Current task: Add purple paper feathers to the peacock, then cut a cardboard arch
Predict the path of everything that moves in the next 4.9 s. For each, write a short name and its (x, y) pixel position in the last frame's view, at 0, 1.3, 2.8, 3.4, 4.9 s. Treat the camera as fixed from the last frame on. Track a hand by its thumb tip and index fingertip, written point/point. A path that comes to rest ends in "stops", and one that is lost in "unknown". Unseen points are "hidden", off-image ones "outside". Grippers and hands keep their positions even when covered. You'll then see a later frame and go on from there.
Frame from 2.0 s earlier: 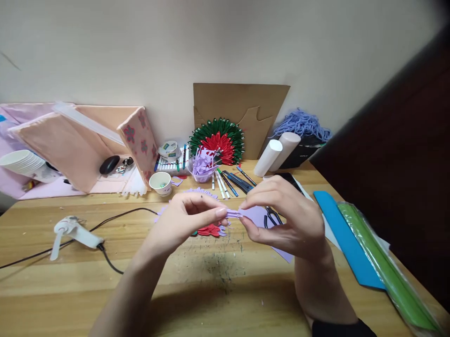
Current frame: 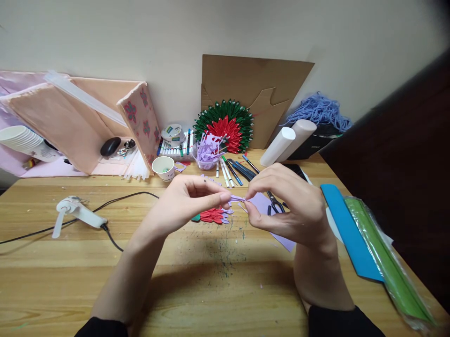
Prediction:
white hot glue gun: (82, 213) (82, 213) (82, 213) (80, 218) (92, 237)
small purple paper feather: (238, 198) (244, 195) (133, 247) (61, 259) (52, 252)
left hand: (232, 197)/(228, 203) (228, 199)/(242, 192) (119, 260)/(121, 259) (55, 268)/(56, 262) (43, 258)/(47, 256)
right hand: (250, 197)/(248, 203) (280, 165)/(281, 164) (192, 206)/(195, 204) (76, 228)/(87, 213) (92, 250)/(99, 253)

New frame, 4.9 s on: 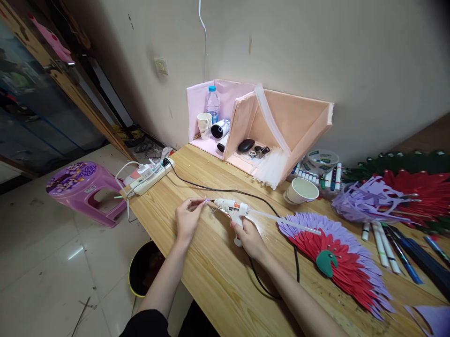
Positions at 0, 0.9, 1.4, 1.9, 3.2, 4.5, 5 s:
white hot glue gun: (233, 209) (222, 176) stops
small purple paper feather: (209, 200) (227, 228) (373, 288) hidden (419, 285) (394, 286) (393, 286)
left hand: (206, 201)/(204, 200) (225, 230)/(216, 222) (372, 281)/(354, 268) outside (418, 285)/(412, 283) (383, 278)/(380, 280) (381, 277)/(381, 280)
right hand: (233, 219)/(229, 223) (306, 234)/(294, 220) unknown

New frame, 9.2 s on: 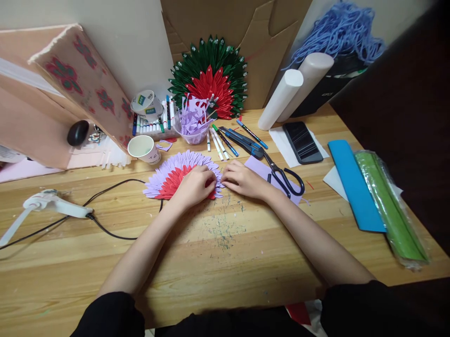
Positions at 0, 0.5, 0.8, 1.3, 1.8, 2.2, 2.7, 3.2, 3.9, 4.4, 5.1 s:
black scissors: (278, 173) (278, 173) (278, 173) (278, 173) (275, 177) (272, 174) (309, 178) (289, 185) (293, 186) (255, 196) (261, 195)
purple paper sheet: (271, 182) (271, 182) (271, 182) (271, 182) (271, 182) (268, 192) (271, 244) (249, 201) (249, 149) (226, 127) (238, 133)
left hand: (215, 181)/(215, 184) (215, 182)/(216, 183) (214, 182)/(216, 185) (207, 195)/(205, 172) (223, 198)/(223, 188) (252, 173)/(241, 163) (276, 212)/(258, 206) (265, 190)/(268, 161) (271, 161)/(261, 155) (247, 146)/(238, 140) (258, 155)/(249, 150)
right hand: (223, 182)/(222, 185) (230, 177)/(226, 179) (239, 176)/(235, 177) (239, 176)/(238, 178) (274, 179)/(277, 176) (277, 185)/(281, 178) (286, 186)/(290, 186) (269, 200)/(282, 191) (279, 180)/(278, 180) (272, 195)/(235, 200) (281, 196)/(250, 203)

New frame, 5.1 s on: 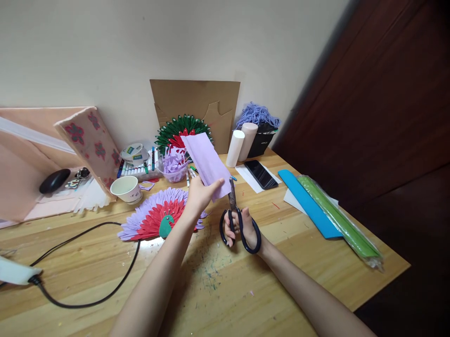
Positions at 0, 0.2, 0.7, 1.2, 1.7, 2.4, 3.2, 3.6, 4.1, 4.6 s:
black scissors: (236, 214) (234, 214) (231, 216) (232, 216) (229, 218) (225, 225) (224, 229) (232, 217) stops
purple paper sheet: (207, 165) (206, 164) (216, 164) (218, 165) (223, 172) (225, 177) (229, 198) (232, 197) (232, 199) (228, 196)
left hand: (225, 180)/(219, 179) (222, 179)/(217, 176) (223, 182)/(219, 179) (223, 184)/(221, 182) (216, 178)/(213, 175) (214, 175)/(209, 174) (215, 180)/(210, 177) (214, 170)/(208, 181) (219, 183)/(218, 191) (221, 189)/(216, 195)
right hand: (247, 208)/(228, 225) (240, 211)/(228, 224) (243, 213)/(223, 228) (243, 213)/(225, 228) (233, 218)/(225, 230) (236, 225)/(222, 240) (231, 232)/(225, 243) (235, 214)/(226, 230) (246, 215)/(228, 232) (235, 221)/(228, 232)

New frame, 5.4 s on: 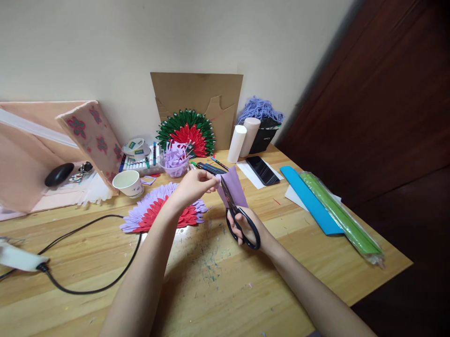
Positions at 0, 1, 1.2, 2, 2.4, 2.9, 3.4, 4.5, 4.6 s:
black scissors: (234, 211) (232, 203) (234, 194) (248, 203) (241, 191) (244, 202) stops
purple paper sheet: (233, 190) (226, 177) (230, 167) (232, 193) (239, 196) stops
small purple paper feather: hidden hidden hidden (230, 171) (220, 170) (224, 172) (222, 172) (234, 164) (234, 168)
left hand: (223, 182)/(221, 187) (224, 166)/(221, 168) (225, 166)/(221, 170) (232, 174)/(231, 183) (226, 167)/(223, 171) (228, 173)/(231, 172) (225, 176)/(227, 162) (233, 170)/(236, 166) (233, 171)/(236, 169)
right hand: (235, 214)/(231, 224) (243, 208)/(223, 218) (246, 199)/(223, 210) (256, 212)/(242, 219) (227, 190)/(235, 200) (244, 202)/(249, 198) (225, 170)/(226, 169) (238, 165)/(237, 162) (240, 161)/(237, 161)

